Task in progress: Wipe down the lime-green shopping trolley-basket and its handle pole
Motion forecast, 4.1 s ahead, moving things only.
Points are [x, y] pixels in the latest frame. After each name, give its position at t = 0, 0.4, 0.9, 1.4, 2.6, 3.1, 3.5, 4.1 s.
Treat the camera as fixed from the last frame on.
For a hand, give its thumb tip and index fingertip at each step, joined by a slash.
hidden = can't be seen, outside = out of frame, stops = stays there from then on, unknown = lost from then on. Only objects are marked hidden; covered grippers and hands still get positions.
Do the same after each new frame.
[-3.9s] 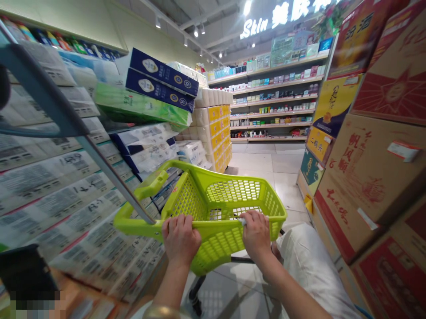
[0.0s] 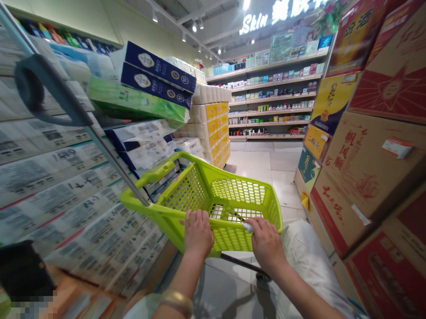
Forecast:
lime-green shopping trolley: [213, 204] [213, 203] [211, 202] [213, 204] [220, 202] [220, 204] stops
small white wipe: [248, 228] [230, 226] [230, 228] [239, 239] [231, 257] [226, 260] [243, 252] [239, 263]
left hand: [206, 228]/[208, 220] [202, 227]/[203, 218] [206, 232]/[210, 214] [211, 236]/[216, 221] [225, 254]/[228, 233] [228, 267]/[227, 249] [227, 267]/[227, 254] [230, 273]/[230, 264]
right hand: [256, 232]/[245, 222] [239, 229]/[229, 222] [240, 232]/[230, 223] [251, 248]/[237, 233] [245, 261]/[230, 251] [236, 259]/[225, 251] [250, 251]/[239, 245] [245, 260]/[237, 258]

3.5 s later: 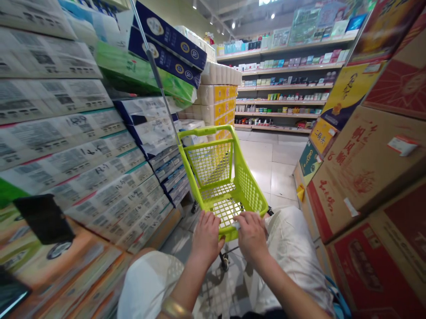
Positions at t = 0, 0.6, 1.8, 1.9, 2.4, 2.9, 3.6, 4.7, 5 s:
small white wipe: [236, 225] [232, 234] [224, 239] [235, 235] [231, 238] [229, 240] [234, 238] [227, 236] [235, 235]
left hand: [221, 236]/[222, 226] [223, 241]/[224, 234] [223, 243]/[224, 236] [223, 245]/[224, 237] [226, 246]/[226, 239] [226, 246]/[228, 238] [215, 247]/[215, 244] [216, 244]/[221, 223] [215, 246]/[220, 237]
right hand: [242, 225]/[233, 219] [237, 232]/[230, 230] [232, 240]/[223, 233] [236, 238]/[228, 233] [238, 239]/[230, 235] [236, 240]/[227, 235] [239, 239]/[231, 235] [236, 240]/[222, 230] [241, 230]/[230, 231]

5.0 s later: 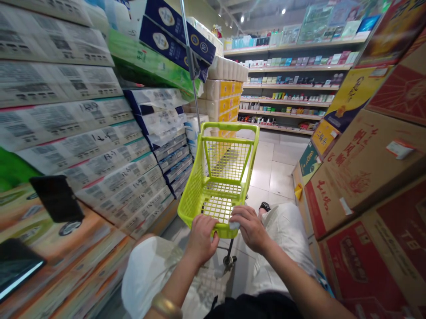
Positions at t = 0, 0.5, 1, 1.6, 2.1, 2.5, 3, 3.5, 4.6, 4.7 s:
small white wipe: [234, 224] [235, 211] [234, 212] [229, 210] hidden hidden hidden hidden [226, 190] hidden
left hand: [214, 234]/[219, 226] [227, 237]/[229, 228] [224, 238]/[224, 235] [221, 238]/[222, 235] [219, 239]/[222, 235] [218, 238]/[221, 236] [214, 231]/[216, 230] [218, 224]/[211, 225] [210, 221]/[202, 224] [209, 221]/[201, 224]
right hand: [240, 220]/[229, 220] [234, 223]/[227, 219] [231, 221]/[226, 220] [227, 219]/[223, 219] [230, 215]/[226, 215] [228, 223]/[225, 222] [226, 220]/[221, 218] [222, 209]/[225, 210] [223, 195]/[224, 196] [220, 197]/[222, 199]

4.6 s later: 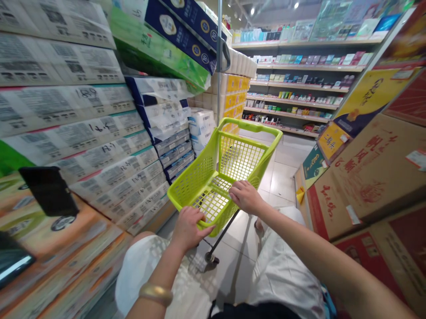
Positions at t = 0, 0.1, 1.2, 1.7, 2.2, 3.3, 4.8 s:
small white wipe: [231, 191] hidden hidden hidden [233, 184] hidden [238, 181]
left hand: [212, 223]/[203, 225] [212, 223]/[203, 225] [215, 220]/[215, 207] [209, 218]/[210, 208] [205, 217]/[207, 210] [200, 214]/[201, 209] [194, 213]/[196, 210]
right hand: [227, 196]/[228, 198] [224, 198]/[226, 200] [225, 193]/[225, 194] [227, 189]/[227, 191] [230, 188]/[230, 189] [224, 193]/[224, 192] [231, 185]/[230, 186]

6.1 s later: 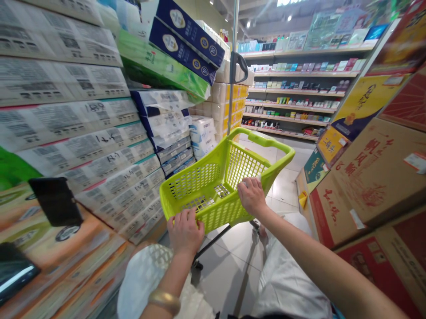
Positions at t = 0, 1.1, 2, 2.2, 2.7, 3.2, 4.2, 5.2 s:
small white wipe: hidden hidden [235, 189] hidden hidden hidden [278, 190] [285, 201]
left hand: [197, 219]/[198, 209] [210, 216]/[212, 202] [208, 217]/[209, 202] [205, 217]/[207, 202] [210, 217]/[210, 204] [206, 215]/[207, 205] [249, 216]/[250, 193] [244, 211]/[245, 204]
right hand: [238, 187]/[238, 189] [233, 192]/[233, 193] [231, 191]/[231, 193] [235, 190]/[235, 191] [239, 188]/[239, 188] [268, 173]/[265, 172] [276, 192]/[269, 190] [289, 197]/[278, 199]

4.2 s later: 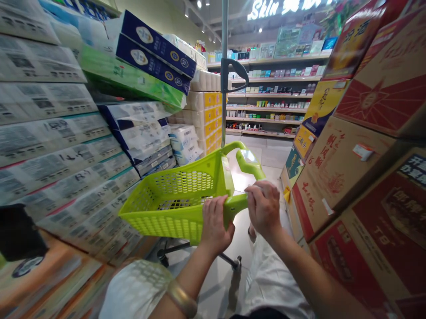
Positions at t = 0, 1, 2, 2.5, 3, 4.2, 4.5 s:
lime-green shopping trolley: [194, 197] [189, 198] [208, 191] [209, 183] [203, 182] [199, 187] [197, 189]
small white wipe: [250, 191] [254, 201] [245, 210] [226, 192] [213, 187] [244, 176] [241, 182]
left hand: [227, 220]/[226, 197] [220, 215]/[221, 208] [198, 198]/[201, 207] [214, 210]/[215, 194] [210, 201]/[206, 204] [190, 202]/[185, 211] [180, 204]/[177, 212]
right hand: [247, 194]/[242, 192] [257, 196]/[248, 199] [251, 217]/[238, 208] [226, 205]/[217, 196] [216, 183]/[211, 183] [248, 177]/[239, 174] [244, 182]/[237, 174]

